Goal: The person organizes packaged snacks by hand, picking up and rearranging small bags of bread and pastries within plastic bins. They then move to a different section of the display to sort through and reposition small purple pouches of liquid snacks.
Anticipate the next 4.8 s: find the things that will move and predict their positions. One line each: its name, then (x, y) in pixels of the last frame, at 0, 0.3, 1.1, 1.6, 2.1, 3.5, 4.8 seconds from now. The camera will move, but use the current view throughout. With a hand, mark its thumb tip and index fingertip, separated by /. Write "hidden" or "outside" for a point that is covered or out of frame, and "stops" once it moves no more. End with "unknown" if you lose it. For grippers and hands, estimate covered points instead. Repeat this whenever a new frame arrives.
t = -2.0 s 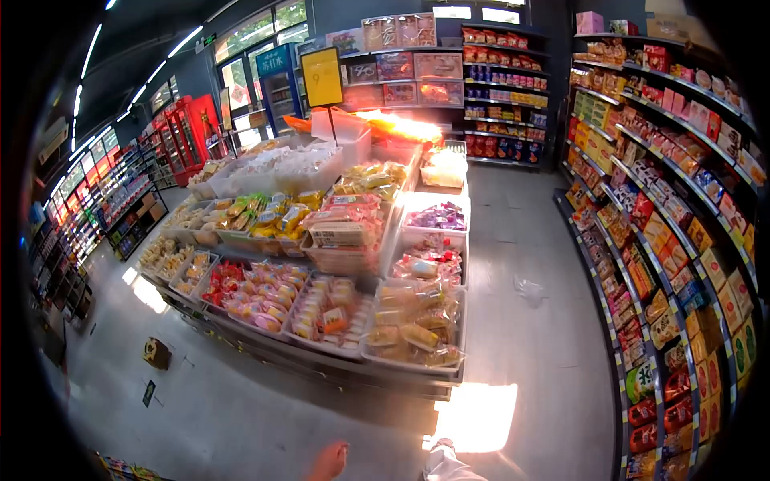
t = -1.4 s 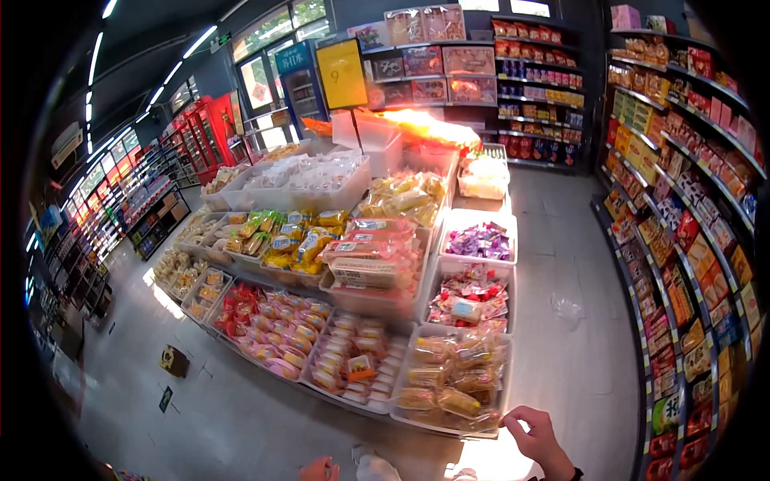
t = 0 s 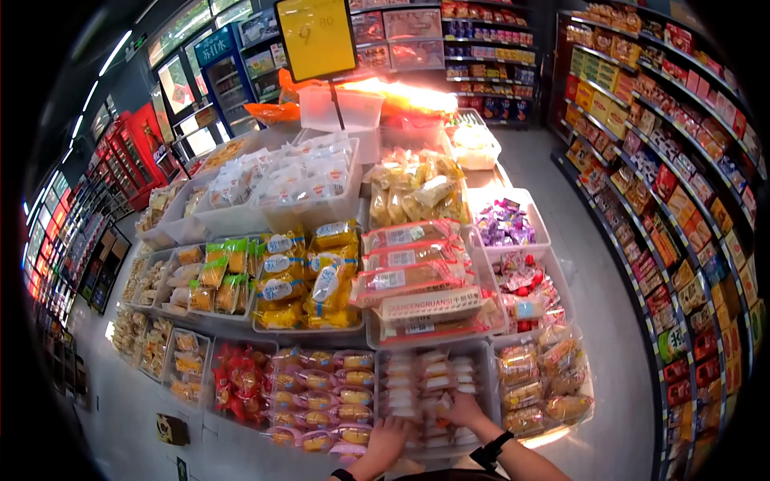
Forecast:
orange-and-white pastry packets: (440, 408) (462, 415) (480, 425) (481, 422) (481, 420) (517, 425) (487, 422)
left hand: (405, 437)/(403, 426) (414, 437)/(402, 413) (409, 426)/(406, 408) (407, 431)/(410, 425) (412, 426)/(414, 418) (449, 411)/(455, 397) (412, 405)/(408, 395)
right hand: (436, 413)/(447, 400) (469, 417)/(468, 409) (508, 408)/(489, 408) (480, 412)/(463, 413) (509, 402)/(490, 403) (549, 413)/(531, 407) (512, 409)/(493, 405)

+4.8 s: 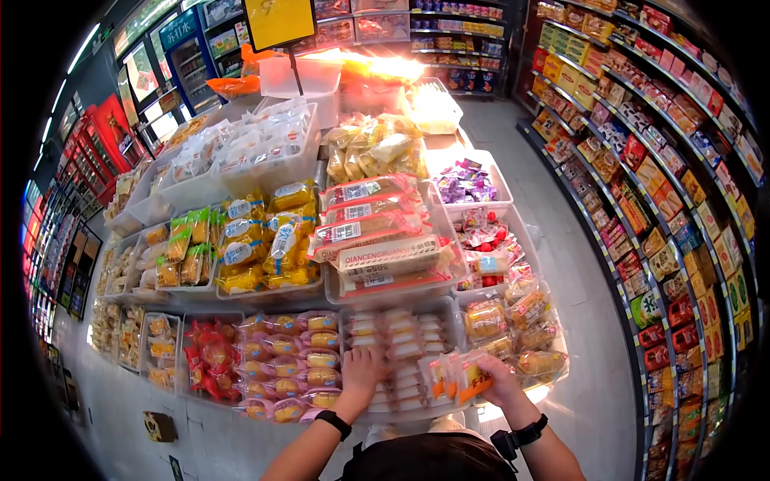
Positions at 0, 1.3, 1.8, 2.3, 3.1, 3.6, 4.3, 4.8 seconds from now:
orange-and-white pastry packets: (456, 376) (337, 375) (385, 399) (411, 407) (396, 392) stops
left hand: (379, 364)/(374, 354) (328, 383)/(316, 371) (378, 406)/(367, 385) (392, 411)/(386, 396) (370, 386)/(366, 382) (377, 372)/(373, 358) (375, 367)/(372, 356) (374, 399)/(371, 377)
right hand: (481, 361)/(461, 359) (413, 369)/(417, 355) (419, 393)/(417, 369) (431, 408)/(428, 398) (414, 385)/(409, 372) (414, 382)/(404, 368) (409, 377)/(411, 368) (434, 412)/(439, 397)

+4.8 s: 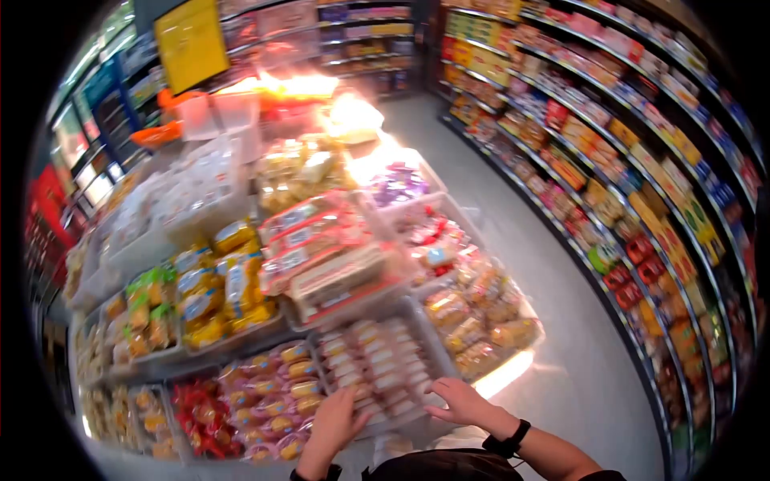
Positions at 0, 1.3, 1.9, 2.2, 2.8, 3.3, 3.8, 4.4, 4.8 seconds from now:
wrapped cake with light blue label: (436, 256) (436, 256) (436, 256) (436, 256) (437, 253) (431, 242) (454, 225) hidden hidden
clear-wrapped golden bread packet: hidden hidden hidden hidden hidden hidden (458, 248) (451, 243) (441, 259)
clear-wrapped golden bread packet: hidden hidden hidden hidden hidden hidden hidden (452, 209) (442, 235)
left hand: (367, 412)/(356, 392) (535, 318)/(535, 305) (529, 295)/(524, 292) (555, 324)/(551, 335) (528, 313)/(520, 329) (517, 315)/(512, 343) (518, 298)/(510, 322) (500, 265)/(492, 282) (493, 271)/(481, 301)
right hand: (427, 407)/(427, 392) (710, 288)/(712, 280) (594, 216)/(595, 211) (561, 224)/(555, 219) (457, 247)/(439, 233) (450, 231)/(426, 237) (481, 212)/(470, 231) (463, 191)/(454, 210) (455, 224)/(451, 236)

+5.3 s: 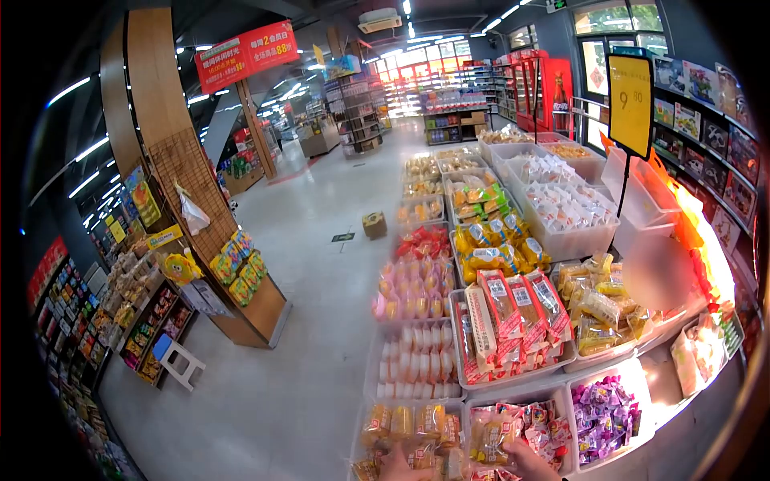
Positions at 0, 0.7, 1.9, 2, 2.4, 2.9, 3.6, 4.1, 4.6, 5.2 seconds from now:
clear-wrapped golden bread packet: (486, 440) (483, 446) (480, 456) stops
clear-wrapped golden bread packet: (500, 437) (496, 441) (510, 454) stops
clear-wrapped bread packet with red logo: hidden hidden (374, 466) (374, 466) (374, 466) (373, 462) (365, 454) (397, 459) (448, 467) (445, 465)
wrapped yellow cake with blue label: hidden hidden (452, 460) (452, 460) (452, 460) (452, 460) (440, 455) (452, 457) (500, 447) (422, 444)
left hand: (432, 469)/(406, 437) (430, 479)/(404, 445) (390, 454)/(377, 441) (368, 466)/(350, 457) (369, 477)/(355, 457) (369, 471)/(362, 451) (371, 465)/(355, 443) (403, 473)/(388, 442) (449, 479)/(452, 453) (421, 454)/(411, 431)
right hand: (504, 446)/(493, 439) (491, 451)/(483, 443) (524, 449)/(542, 422) (494, 459)/(505, 433) outside/(432, 452) outside/(430, 450) (409, 474)/(422, 442) (446, 473)/(473, 443) (515, 449)/(492, 446) (430, 465)/(427, 457)

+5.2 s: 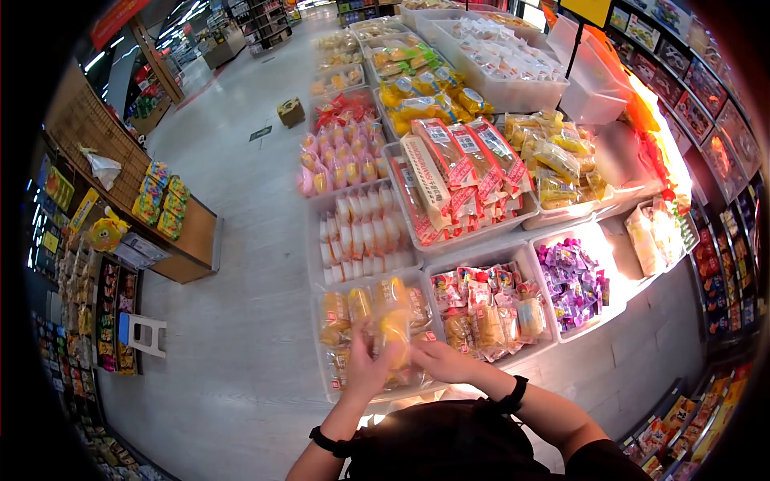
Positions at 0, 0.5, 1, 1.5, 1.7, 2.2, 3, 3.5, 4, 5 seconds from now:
clear-wrapped golden bread packet: (458, 332) (458, 332) (458, 332) (458, 332) (458, 332) (457, 330) (456, 327) (392, 329) (352, 359) (348, 370)
clear-wrapped golden bread packet: (487, 327) (487, 327) (487, 327) (487, 327) (487, 327) (487, 327) (487, 327) (487, 327) (501, 314) (404, 356)
wrapped yellow cake with blue label: (393, 332) (393, 350) (390, 355) (391, 363) (391, 363) (391, 363) (391, 363) (391, 363) (391, 363) hidden
left hand: (395, 344)/(375, 317) (407, 359)/(386, 339) (406, 364)/(386, 344) (403, 362)/(388, 338) (407, 338)/(395, 313) (403, 319)/(395, 297) (387, 333)/(378, 305) (394, 349)/(389, 330) (358, 371)/(339, 352) (355, 368)/(329, 343)
right hand: (408, 356)/(401, 345) (423, 365)/(436, 327) (417, 364)/(436, 336) (455, 339)/(477, 306) (475, 330)/(499, 298) (417, 293)/(435, 273) (447, 347)/(476, 312) (394, 370)/(403, 324) (490, 327)/(516, 300) (399, 318)/(431, 284)

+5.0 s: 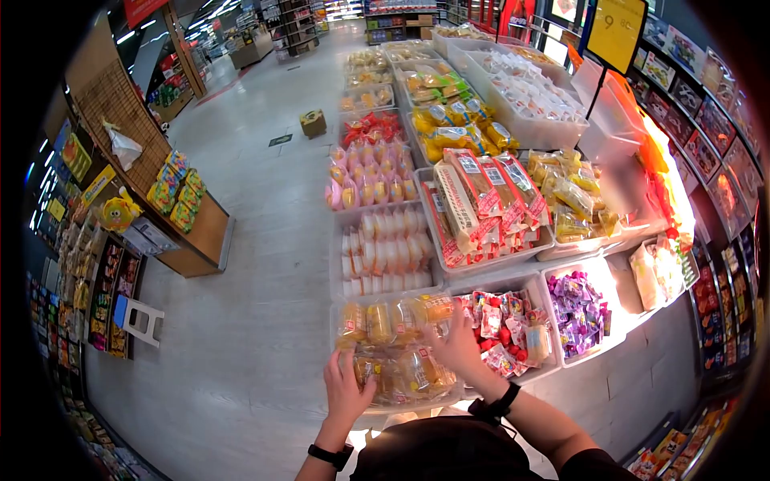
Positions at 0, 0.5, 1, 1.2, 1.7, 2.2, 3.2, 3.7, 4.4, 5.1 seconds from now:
wrapped cake with light blue label: (538, 343) (538, 343) (538, 343) (538, 343) (538, 343) (538, 343) (522, 344) (425, 379) (448, 363) (431, 367)
left hand: (374, 377)/(353, 351) (428, 390)/(426, 356) (360, 328)/(349, 307) (351, 328)/(339, 309) (352, 331)/(341, 310) (330, 346)/(330, 335) (444, 397)/(440, 384) (408, 392)/(394, 364) (425, 401)/(416, 368) (411, 406)/(398, 371)
right hand: (423, 332)/(454, 304) (427, 324)/(428, 300) (432, 327)/(439, 289) (432, 328)/(443, 291) (427, 332)/(442, 296) (446, 325)/(460, 300) (530, 359)/(527, 333) (435, 412)/(422, 364) (448, 358)/(441, 353) (430, 367)/(444, 346)

